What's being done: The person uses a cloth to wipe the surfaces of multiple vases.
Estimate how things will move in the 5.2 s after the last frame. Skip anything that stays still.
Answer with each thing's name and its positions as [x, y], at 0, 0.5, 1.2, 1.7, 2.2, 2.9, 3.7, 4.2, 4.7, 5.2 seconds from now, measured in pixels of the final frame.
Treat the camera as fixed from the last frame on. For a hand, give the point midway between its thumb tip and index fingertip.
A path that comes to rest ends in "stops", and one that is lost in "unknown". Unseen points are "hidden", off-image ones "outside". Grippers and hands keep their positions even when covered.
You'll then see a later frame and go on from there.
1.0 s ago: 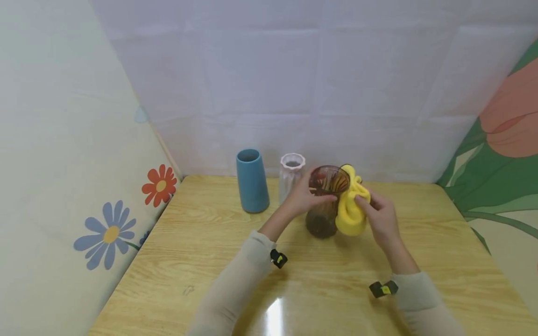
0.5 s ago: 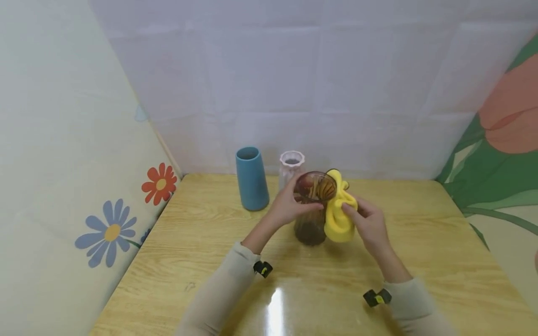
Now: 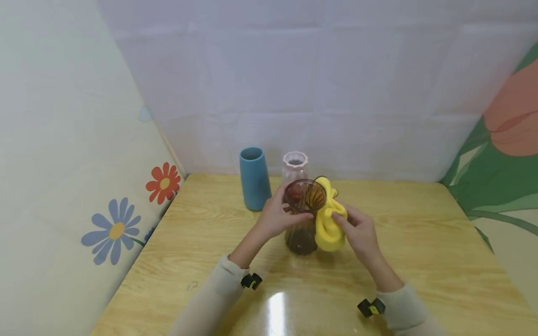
brown ribbed glass vase: [303, 218] [296, 223] [293, 224] [293, 223] [293, 224] stops
yellow cleaning cloth: [330, 220] [321, 229] [318, 239] [318, 242] [319, 245] [322, 240] [325, 214] [320, 220] [316, 230] [315, 237]
left hand: [295, 196] [288, 202] [284, 203] [284, 204] stops
right hand: [324, 209] [312, 217] [305, 228] [306, 238] [306, 249] [306, 254] [322, 199] [312, 204] [305, 216] [301, 225]

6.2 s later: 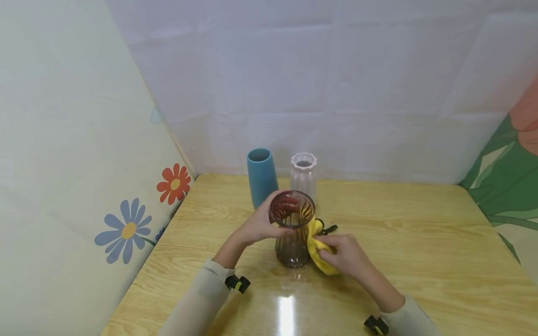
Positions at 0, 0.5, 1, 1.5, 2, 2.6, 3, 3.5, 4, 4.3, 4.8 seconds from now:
yellow cleaning cloth: [320, 247] [322, 249] [324, 250] [329, 224] [323, 220] [322, 226] [319, 235] [317, 242] [317, 245] [317, 247] [318, 250]
left hand: [285, 211] [284, 211] [282, 209] [275, 205] [280, 209] stops
right hand: [307, 246] [307, 253] [309, 251] [323, 209] [313, 205] [312, 212] [307, 223] [303, 231] [303, 239] [303, 244] [304, 250]

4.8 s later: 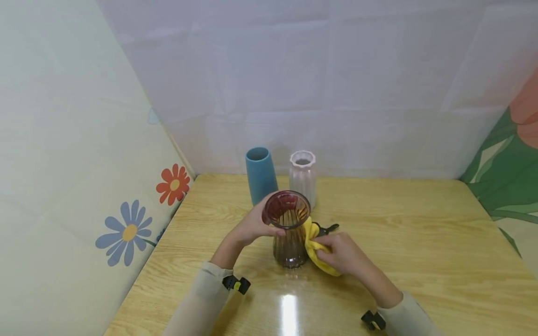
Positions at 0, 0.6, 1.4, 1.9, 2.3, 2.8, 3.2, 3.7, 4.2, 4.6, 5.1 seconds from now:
yellow cleaning cloth: [318, 247] [321, 246] [319, 221] [317, 228] [315, 237] [315, 243] [316, 246] [317, 247] [320, 246] [325, 226] [316, 221]
right hand: [304, 248] [305, 254] [308, 207] [304, 215] [300, 226] [301, 236] [301, 242] [302, 249] [305, 254] [317, 213] [305, 208]

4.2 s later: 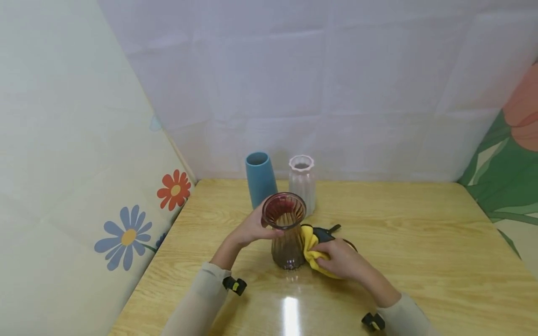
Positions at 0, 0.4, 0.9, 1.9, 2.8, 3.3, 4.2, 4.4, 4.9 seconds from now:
yellow cleaning cloth: [319, 248] [324, 228] [315, 223] [313, 242] [315, 249] [318, 250] [317, 220] [315, 220] [313, 223]
right hand: [304, 256] [316, 215] [304, 210] [297, 232] [300, 248] [301, 255] [308, 208] [305, 207] [303, 211]

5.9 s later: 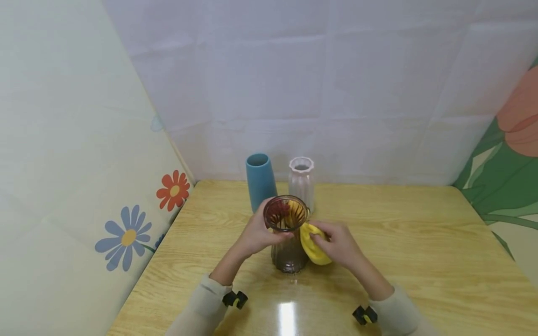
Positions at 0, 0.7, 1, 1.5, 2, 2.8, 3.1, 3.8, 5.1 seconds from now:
yellow cleaning cloth: [314, 242] [314, 246] [314, 248] [316, 246] [327, 251] [314, 218] [314, 221] [314, 235] [313, 247]
right hand: [299, 231] [300, 241] [301, 245] [302, 252] [311, 234] [305, 204] [303, 208] [299, 221] [299, 240]

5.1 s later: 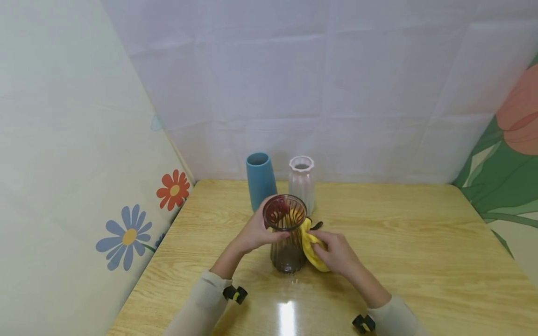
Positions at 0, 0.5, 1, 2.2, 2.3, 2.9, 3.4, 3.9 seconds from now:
yellow cleaning cloth: [314, 245] [314, 246] [324, 245] [313, 221] [313, 222] [311, 237] [310, 241] [312, 244]
right hand: [300, 239] [301, 246] [308, 230] [302, 209] [301, 211] [296, 226] [297, 233] [299, 243]

